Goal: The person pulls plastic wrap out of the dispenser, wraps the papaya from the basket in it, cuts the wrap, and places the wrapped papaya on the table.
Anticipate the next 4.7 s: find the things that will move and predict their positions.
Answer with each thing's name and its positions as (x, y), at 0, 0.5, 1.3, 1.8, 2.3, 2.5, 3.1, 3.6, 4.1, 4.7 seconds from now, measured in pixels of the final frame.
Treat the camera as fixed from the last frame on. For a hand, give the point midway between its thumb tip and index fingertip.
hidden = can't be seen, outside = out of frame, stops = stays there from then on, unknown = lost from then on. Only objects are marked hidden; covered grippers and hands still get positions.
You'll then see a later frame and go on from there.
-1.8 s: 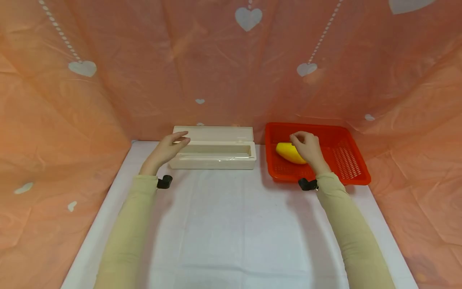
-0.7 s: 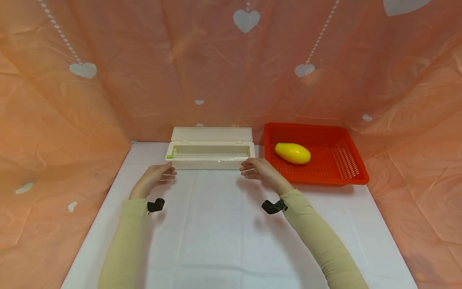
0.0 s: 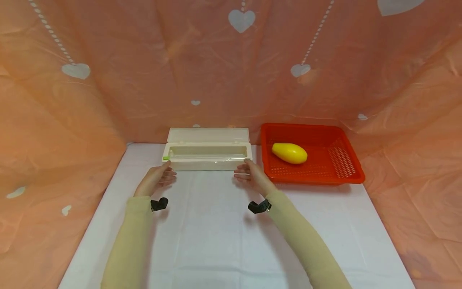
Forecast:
clear plastic wrap sheet: (208, 159) (208, 159) (208, 159) (208, 160) (206, 156) (207, 152) (207, 150) (207, 149) (207, 147) (207, 145)
left hand: (168, 166) (170, 163) (170, 162) (168, 160) (165, 153) (165, 149) (164, 143) (163, 142) (163, 139) (161, 136)
right hand: (238, 164) (238, 160) (238, 161) (239, 161) (239, 151) (241, 149) (243, 145) (242, 141) (243, 138) (242, 134)

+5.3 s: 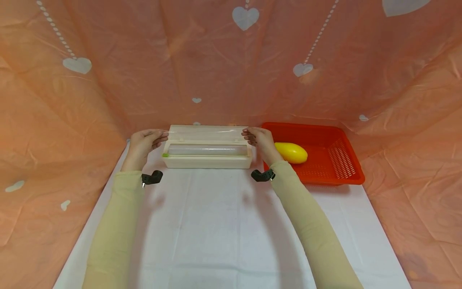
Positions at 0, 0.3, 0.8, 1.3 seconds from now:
left hand: (161, 130) (161, 128) (161, 125) (163, 118)

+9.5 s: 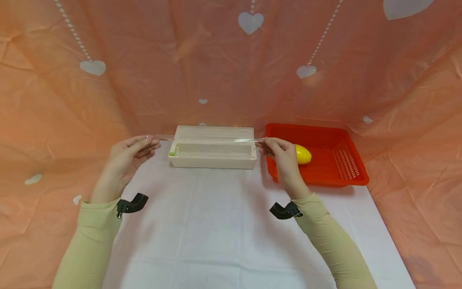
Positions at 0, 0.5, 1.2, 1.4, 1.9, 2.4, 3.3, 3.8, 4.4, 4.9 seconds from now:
clear plastic wrap sheet: (210, 146) (215, 180) (215, 193) (214, 196) stops
left hand: (150, 139) (164, 193) (173, 222) (172, 226) (168, 231) stops
right hand: (260, 139) (255, 193) (252, 223) (250, 228) (251, 208) (248, 210) (254, 195) (272, 159) (299, 133) (304, 129)

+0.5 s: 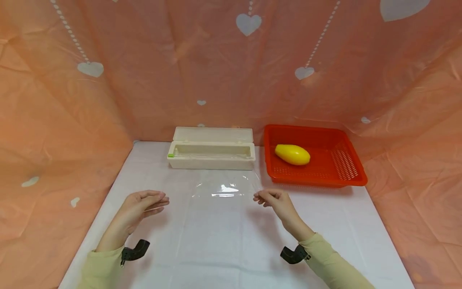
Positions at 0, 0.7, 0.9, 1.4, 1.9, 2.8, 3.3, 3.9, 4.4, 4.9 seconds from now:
clear plastic wrap sheet: (214, 181) (214, 195) (213, 198) (213, 198) stops
left hand: (162, 195) (172, 223) (170, 228) (167, 233) stops
right hand: (254, 194) (251, 224) (250, 230) (250, 209) (247, 211) (253, 196) (270, 160) (298, 133) (303, 130) (299, 130)

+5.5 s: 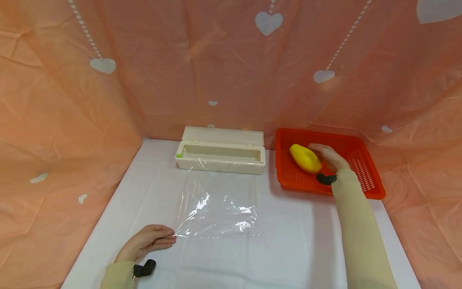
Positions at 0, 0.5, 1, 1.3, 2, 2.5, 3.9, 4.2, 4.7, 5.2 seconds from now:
yellow papaya: (305, 158) (306, 158) (303, 160) (304, 161) (306, 148) (277, 152) (220, 209) (220, 209) (217, 213) (219, 213)
right hand: (307, 146) (304, 152) (302, 156) (302, 156) (308, 144) (278, 149) (220, 205) stops

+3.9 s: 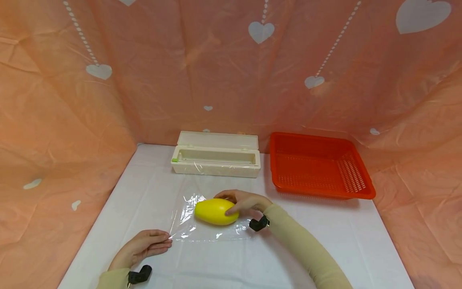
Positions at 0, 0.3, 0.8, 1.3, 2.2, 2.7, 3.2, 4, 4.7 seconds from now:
yellow papaya: (217, 212) (216, 212) (213, 215) (215, 216) (217, 219) (217, 219) (217, 219) (217, 215) (214, 203)
clear plastic wrap sheet: (214, 206) (214, 207) (213, 207) (214, 206) (214, 207) (214, 207) (214, 206) (214, 204) (215, 195)
left hand: (166, 238) (166, 238) (167, 238) (166, 230) (166, 226) (164, 227) (164, 226) (167, 230) (169, 209)
right hand: (216, 207) (215, 207) (215, 209) (217, 210) (242, 218) (245, 239) (248, 237) (251, 231) (251, 202)

